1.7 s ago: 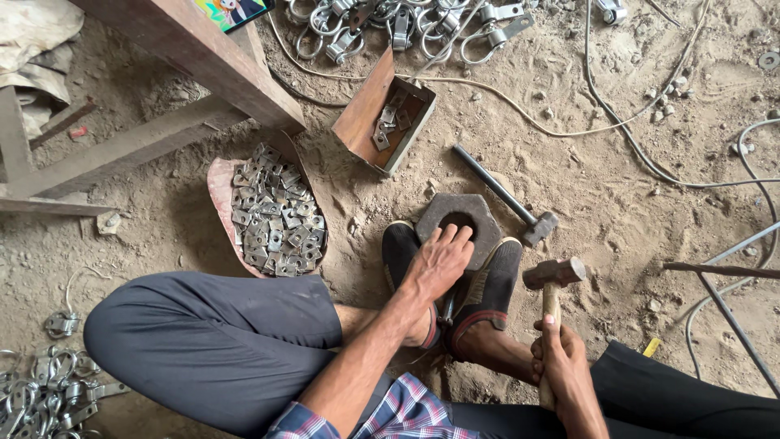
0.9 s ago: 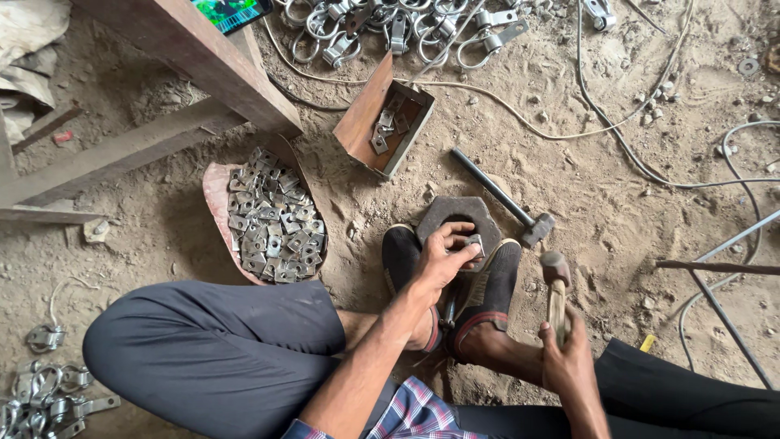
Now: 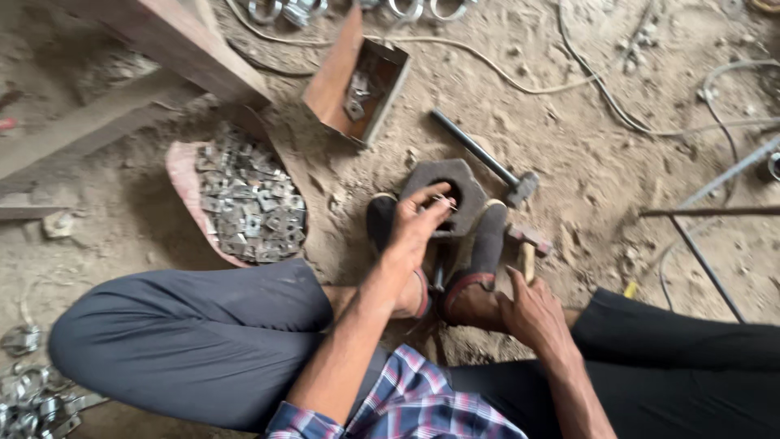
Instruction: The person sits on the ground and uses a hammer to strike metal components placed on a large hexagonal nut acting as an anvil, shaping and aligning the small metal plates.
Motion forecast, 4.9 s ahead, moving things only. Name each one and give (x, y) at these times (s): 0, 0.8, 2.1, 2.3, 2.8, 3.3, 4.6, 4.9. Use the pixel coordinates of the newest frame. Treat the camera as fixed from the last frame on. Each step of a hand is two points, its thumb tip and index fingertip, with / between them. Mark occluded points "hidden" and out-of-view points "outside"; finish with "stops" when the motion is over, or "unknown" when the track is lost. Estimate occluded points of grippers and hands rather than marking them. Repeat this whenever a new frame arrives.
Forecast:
wooden-handled hammer with reddish head: (526, 259) (557, 245) stops
small folded metal plates: (444, 202) (448, 206) (484, 218) (482, 223) (481, 229) (485, 233) (485, 230) (436, 187)
left hand: (448, 203)/(449, 188) (455, 213)/(452, 192) (479, 222)/(485, 208) (477, 229)/(484, 212) (479, 227)/(479, 223) (487, 233)/(484, 231) (479, 223)/(482, 231) (422, 180)/(441, 191)
right hand: (499, 296)/(510, 266) (468, 256)/(466, 243) (493, 241)/(494, 216) (484, 242)/(489, 215) (474, 251)/(487, 219) (482, 247)/(488, 227) (480, 243)/(485, 222) (456, 277)/(462, 244)

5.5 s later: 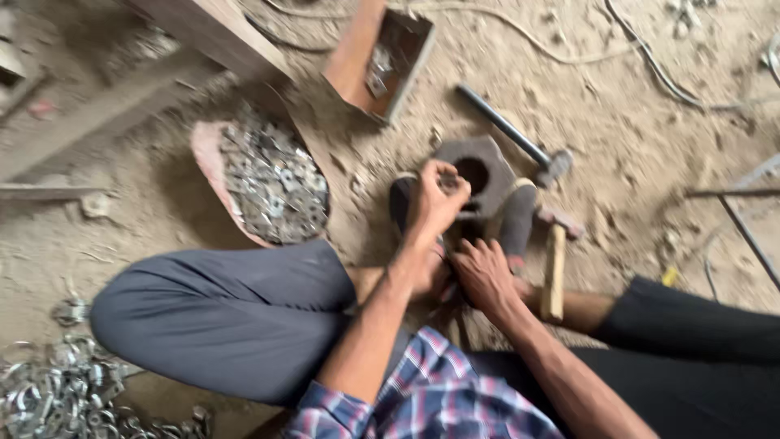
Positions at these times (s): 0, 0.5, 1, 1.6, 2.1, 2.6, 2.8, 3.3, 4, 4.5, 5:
blue-grey steel chisel: (493, 255) (510, 245) (529, 227) (496, 215) (491, 218) (497, 221) (494, 222) (491, 224) (494, 223) (502, 221) (514, 223)
small folded metal plates: (450, 183) (462, 191) (485, 210) (484, 211) (488, 216) hidden hidden hidden hidden hidden hidden
left hand: (463, 179)/(452, 167) (471, 198)/(469, 185) (491, 216)/(491, 204) (491, 211)/(494, 203) (498, 213)/(497, 212) (496, 219)/(499, 211) (492, 219)/(499, 212) (496, 218)/(498, 214) (491, 219)/(495, 216) (493, 217)/(497, 213) (503, 215)/(512, 205)
right hand: (460, 265)/(455, 258) (494, 242)/(510, 237) (536, 225)/(543, 225) (508, 215)/(518, 213) (502, 224)/(515, 218) (500, 226)/(513, 229) (509, 224)/(514, 229) (503, 227)/(508, 229) (501, 230)/(507, 227) (500, 228)/(508, 223) (511, 249)/(549, 186)

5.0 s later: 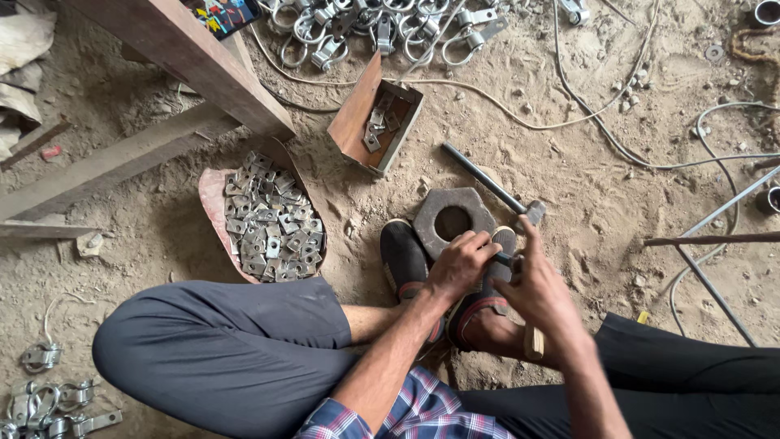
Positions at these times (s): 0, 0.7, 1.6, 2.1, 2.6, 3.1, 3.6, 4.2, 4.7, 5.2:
wooden-handled hammer with reddish head: (534, 337) (546, 292) (533, 250) (538, 257) (539, 247) (535, 242) (555, 239) (526, 280) (523, 301) (523, 301)
blue-grey steel chisel: (502, 259) (490, 232) (491, 240) (498, 244) (500, 243) (493, 235) (504, 230) (488, 230) (515, 259) (538, 218)
small folded metal plates: hidden hidden hidden hidden hidden hidden hidden hidden (487, 252) (472, 213)
left hand: (491, 253)/(498, 244) (506, 241)/(492, 227) (500, 247)/(501, 227) (506, 248)/(504, 230) (503, 248)/(505, 230) (498, 239)/(497, 223) (501, 242)/(495, 225) (493, 249)/(496, 231) (506, 272)/(516, 235) (488, 219)/(473, 195)
right hand: (500, 285)/(530, 226) (551, 285)/(570, 288) (531, 268)/(551, 254) (529, 268)/(540, 267) (531, 261)/(538, 267) (529, 254)/(534, 262) (542, 253)/(563, 248) (521, 278)/(538, 263) (530, 263)/(534, 260) (539, 243)/(546, 245)

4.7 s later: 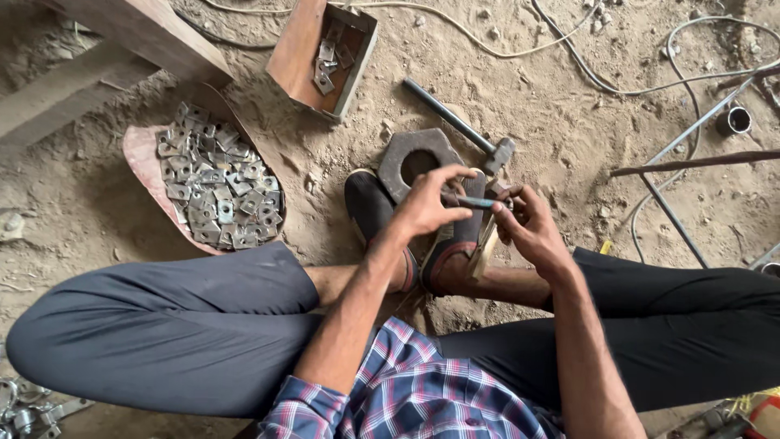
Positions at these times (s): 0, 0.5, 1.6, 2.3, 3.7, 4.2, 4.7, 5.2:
wooden-handled hammer with reddish head: (487, 239) (487, 239) (487, 239) (499, 226) (497, 208) (508, 203) (528, 205) (529, 207)
blue-grey steel chisel: (477, 202) (499, 157) (475, 177) (441, 167) (456, 179) stops
small folded metal plates: (448, 198) (431, 157) (446, 168) hidden hidden hidden hidden hidden
left hand: (469, 217)/(478, 177) (447, 162)/(431, 137) (449, 186)/(452, 154) (463, 175)/(452, 160) (467, 187)/(464, 169) (462, 185)/(456, 169) stops
right hand: (492, 206)/(496, 202) (501, 184)/(508, 186) (490, 192)/(494, 179) (488, 230)/(497, 234) (486, 238)/(504, 216) (491, 232)/(513, 204) (503, 233)/(514, 215) (505, 235)/(519, 216)

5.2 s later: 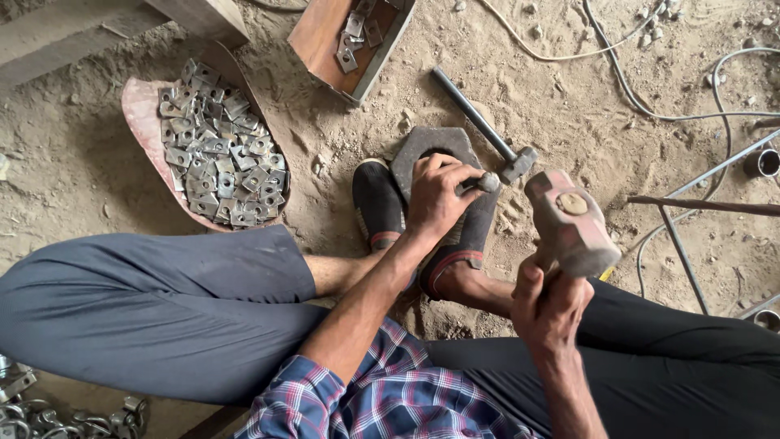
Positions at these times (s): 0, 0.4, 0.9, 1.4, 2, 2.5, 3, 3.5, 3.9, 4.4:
wooden-handled hammer with reddish head: (563, 239) (531, 214) (515, 212) (538, 223) (590, 234) (619, 226) (544, 210) (512, 208) (628, 248) (546, 198)
right hand: (531, 263)/(546, 244) (516, 244)/(525, 242) (502, 240)/(517, 256) (511, 249)/(526, 259) (543, 259)/(540, 258) (576, 261)/(566, 258) (529, 244)/(531, 235) (500, 231)/(514, 243) (565, 273)/(557, 278) (532, 225)/(539, 219)

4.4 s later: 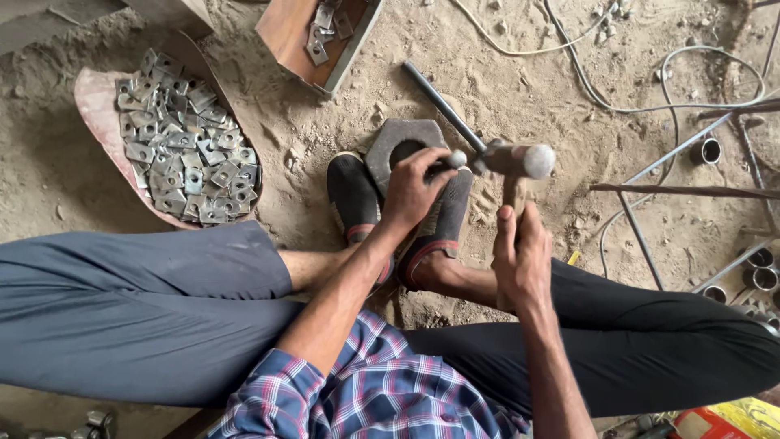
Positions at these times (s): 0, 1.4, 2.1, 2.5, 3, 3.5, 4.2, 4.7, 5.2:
wooden-handled hammer with reddish head: (516, 183) (502, 209) stops
steel-handled hammer with grey head: (453, 117) (453, 117) (453, 117) (453, 117) (459, 122) (449, 115) (595, 88) (508, 121) (461, 135)
blue-grey steel chisel: (445, 165) (413, 120) (384, 114) (386, 122) (324, 140) (323, 130) (359, 121) (351, 151) (351, 151)
small folded metal plates: hidden (462, 194) (403, 182) (413, 184) stops
left hand: (455, 171)/(450, 154) (396, 119)/(396, 111) (382, 110)/(380, 106) (386, 112)/(381, 104) (329, 141)/(307, 130) (326, 143)/(317, 139) (357, 118)/(353, 104) (474, 153)/(462, 101) (496, 185)/(495, 174)
right hand: (504, 209)/(510, 203) (452, 204)/(454, 189) (404, 188)/(403, 170) (413, 193)/(412, 171) (470, 170)/(487, 141) (470, 177)/(488, 136) (570, 104)/(695, 22) (484, 148)/(586, 62) (494, 187)/(524, 148)

